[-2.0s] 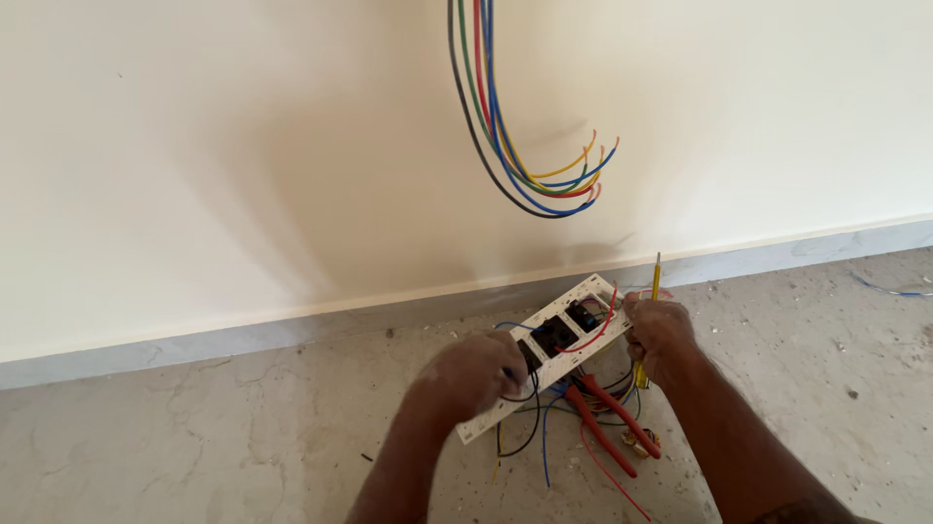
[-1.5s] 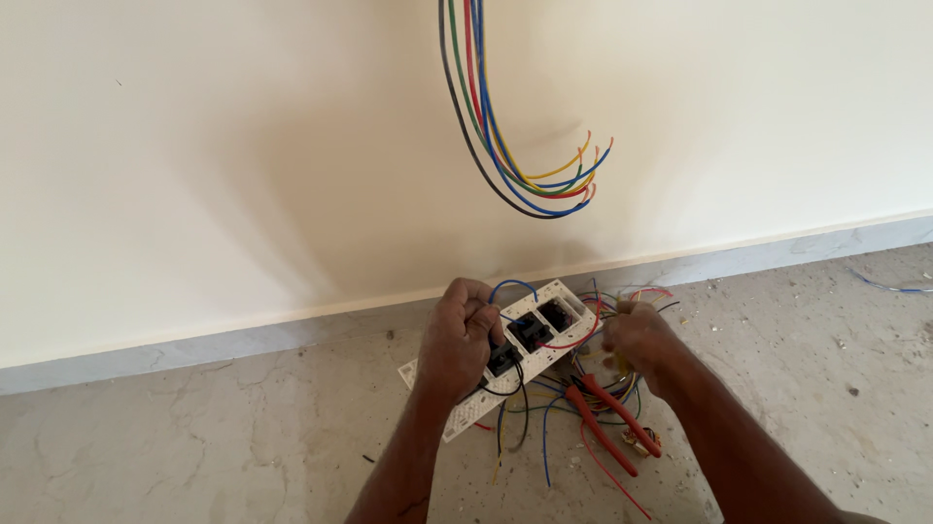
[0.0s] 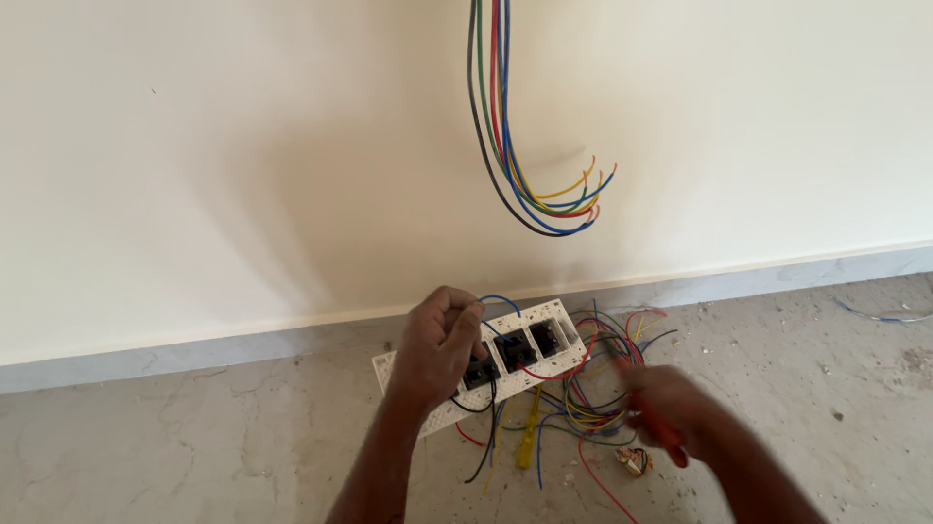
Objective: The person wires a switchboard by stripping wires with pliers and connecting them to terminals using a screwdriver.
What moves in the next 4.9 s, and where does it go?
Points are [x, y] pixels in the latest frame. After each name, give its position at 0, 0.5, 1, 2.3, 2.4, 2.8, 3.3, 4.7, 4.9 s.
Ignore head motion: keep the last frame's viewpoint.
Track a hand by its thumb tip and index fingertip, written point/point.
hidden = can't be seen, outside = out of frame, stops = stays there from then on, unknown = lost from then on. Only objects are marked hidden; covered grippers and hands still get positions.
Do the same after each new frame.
white switchboard with sockets: [484, 364] [497, 367] [500, 383] [502, 427] [509, 401] [441, 371] [523, 327] [440, 398] [438, 399]
red-handled pliers: [641, 393] [570, 383] [560, 381] [569, 366] [571, 365] [578, 363] [588, 357] [582, 383] [582, 383]
left hand: [477, 307]/[480, 316] [487, 311]/[491, 325] [501, 324]/[507, 330] [522, 337]/[538, 356] [544, 335]/[556, 331] [532, 343]/[520, 355] [532, 316]/[500, 356] [537, 316]/[533, 327] [535, 318]/[531, 330]
right hand: [623, 381]/[625, 393] [568, 409]/[561, 406] [555, 395]/[546, 409] [577, 382]/[587, 373] [575, 380]/[593, 379] [569, 382]/[596, 387] [578, 362]/[563, 388] [550, 244]/[562, 220] [555, 263]/[563, 244]

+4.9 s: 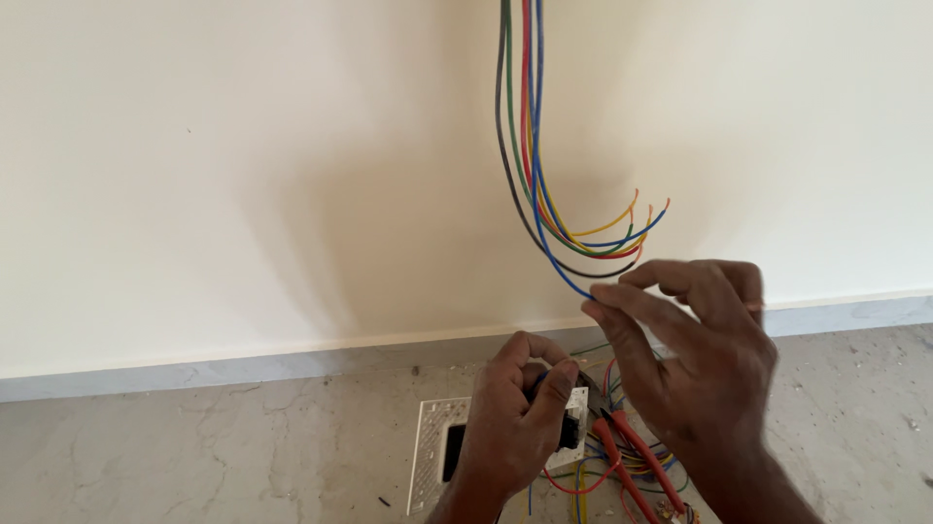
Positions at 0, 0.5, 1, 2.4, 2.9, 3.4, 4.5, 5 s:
white switchboard with sockets: [461, 441] [466, 424] [438, 364] [518, 404] [491, 393] stops
long blue wire: [535, 201] [540, 218] [536, 223] [512, 219] [531, 226] [544, 212] stops
left hand: [569, 362]/[564, 373] [578, 374]/[574, 357] [553, 355]/[556, 343] [511, 340]/[513, 333] [477, 319]/[484, 317] [471, 316]/[479, 311] [453, 309]/[464, 307] [457, 313]/[469, 310]
right hand: [596, 310]/[607, 292] [602, 358]/[592, 330] [567, 395]/[574, 371] [582, 369]/[591, 351] [581, 352]/[603, 303] [462, 518]/[479, 493] [535, 388]/[533, 374] [553, 373]/[552, 366]

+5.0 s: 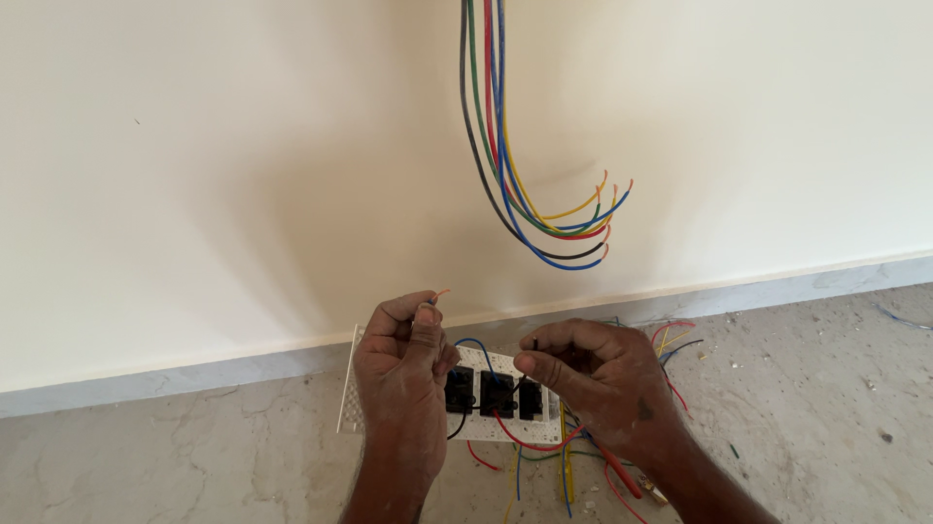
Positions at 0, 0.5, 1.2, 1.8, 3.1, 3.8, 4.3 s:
white switchboard with sockets: [459, 387] [466, 390] [498, 387] [488, 379] [472, 385] [481, 394] [484, 396]
left hand: [427, 305]/[440, 302] [427, 306]/[438, 300] [453, 312]/[464, 309] [438, 306]/[451, 302] [441, 305]/[452, 307] [463, 314]/[472, 317] [468, 316]/[477, 319]
right hand: [528, 360]/[528, 352] [544, 344]/[543, 336] [556, 339]/[556, 332] [551, 340]/[549, 326] [541, 344]/[537, 348] [566, 324]/[557, 328] [513, 343]/[527, 267]

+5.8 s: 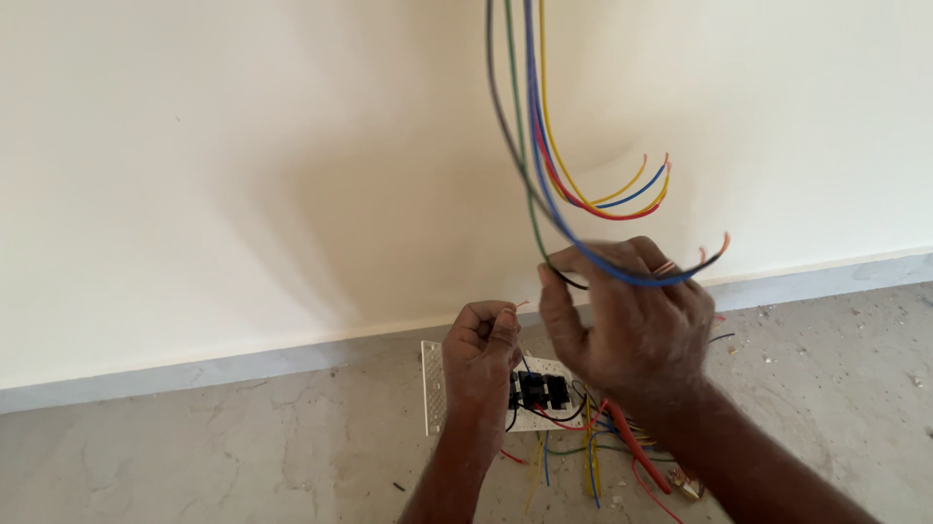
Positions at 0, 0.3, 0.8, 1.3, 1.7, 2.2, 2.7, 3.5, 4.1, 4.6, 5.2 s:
white switchboard with sockets: [518, 390] [525, 395] [536, 395] [533, 398] [536, 397] [556, 397] [552, 393] [551, 417] [552, 418] [555, 419] [562, 423]
long green wire: [526, 182] [552, 219] [518, 135] [487, 150] [541, 198] [547, 223] [526, 228] [535, 234] [524, 232] [528, 233] [547, 243]
left hand: [511, 311]/[517, 314] [522, 316]/[528, 322] [538, 323]/[544, 327] [535, 322]/[543, 328] [541, 322]/[544, 327] [564, 338]/[563, 342] [555, 330]/[550, 330] [553, 319]/[564, 335] [560, 322]/[568, 339] [564, 327]/[567, 340] [583, 346]/[591, 334]
right hand: [544, 264]/[562, 258] [605, 343]/[596, 301] [572, 324]/[574, 289] [511, 247]/[540, 199] [568, 283]/[563, 269] [614, 325]/[620, 315] [579, 349]/[582, 328] [586, 347]/[593, 338] [594, 341]/[607, 326] [589, 359]/[593, 346] [593, 370]/[604, 358]

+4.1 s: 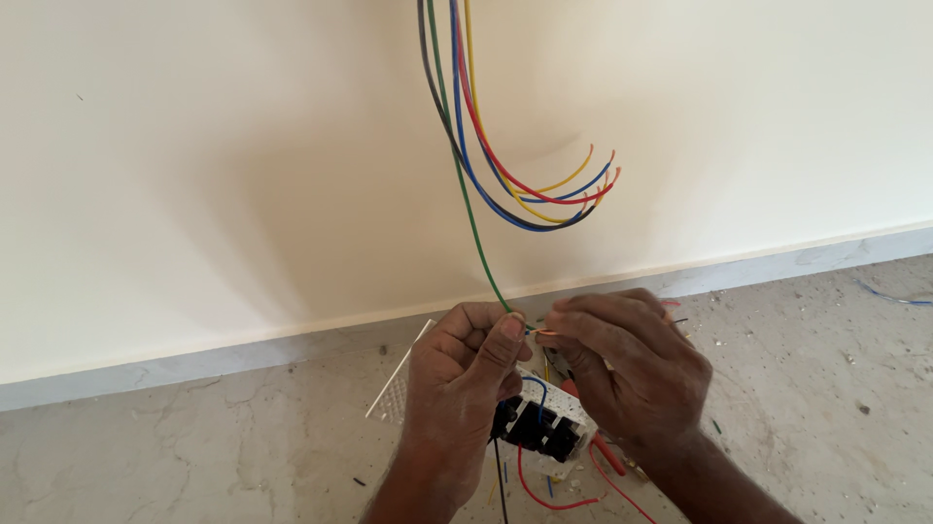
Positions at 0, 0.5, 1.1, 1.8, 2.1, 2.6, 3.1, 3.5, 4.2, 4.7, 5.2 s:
long green wire: [472, 221] [477, 222] [497, 232] [478, 232] [494, 232] [489, 235] [502, 240] [497, 238] [490, 234] [485, 234] [484, 228]
left hand: [512, 314]/[521, 332] [517, 319]/[521, 333] [536, 338]/[545, 325] [540, 343]/[543, 345] [535, 346]/[543, 343] [541, 350]/[545, 347] [544, 353]/[551, 351] [543, 347]/[553, 344] [535, 338]/[540, 341] [530, 341]/[539, 342] [521, 326]/[530, 326]
right hand: [546, 332]/[558, 317] [542, 352]/[544, 338] [546, 362]/[556, 350] [554, 358]/[564, 335] [551, 360]/[571, 361] [581, 338]/[576, 317] [551, 375]/[553, 365] [554, 367]/[570, 345] [549, 366]/[561, 358] [537, 363]/[558, 329] [548, 357]/[552, 332]

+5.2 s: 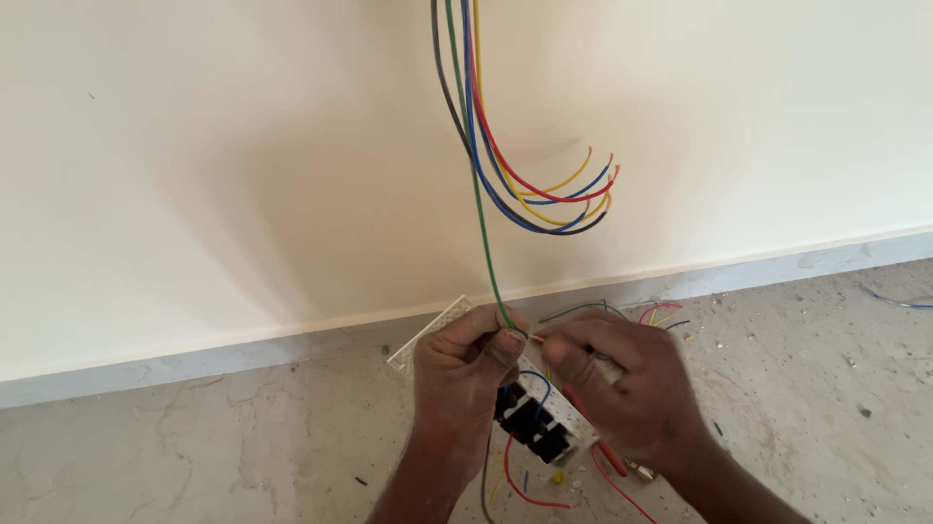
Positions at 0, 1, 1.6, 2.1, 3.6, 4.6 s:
white switchboard with sockets: [509, 403] [506, 392] [501, 389] [501, 380] [504, 373] [455, 348]
yellow screwdriver: [558, 475] [558, 475] [558, 475] [558, 475] [558, 475] [595, 318]
long green wire: [484, 229] [482, 219] [478, 212] [485, 214] [392, 183] [412, 179]
left hand: [521, 325]/[530, 326] [518, 316]/[524, 312] [510, 305]/[515, 310] [516, 303]/[521, 301] [422, 310]/[500, 301] [389, 298]/[463, 288]
right hand: [547, 356]/[551, 332] [537, 337]/[546, 317] [527, 331]/[528, 322] [531, 311]/[530, 318] [554, 321]/[566, 342] [628, 314]/[610, 306]

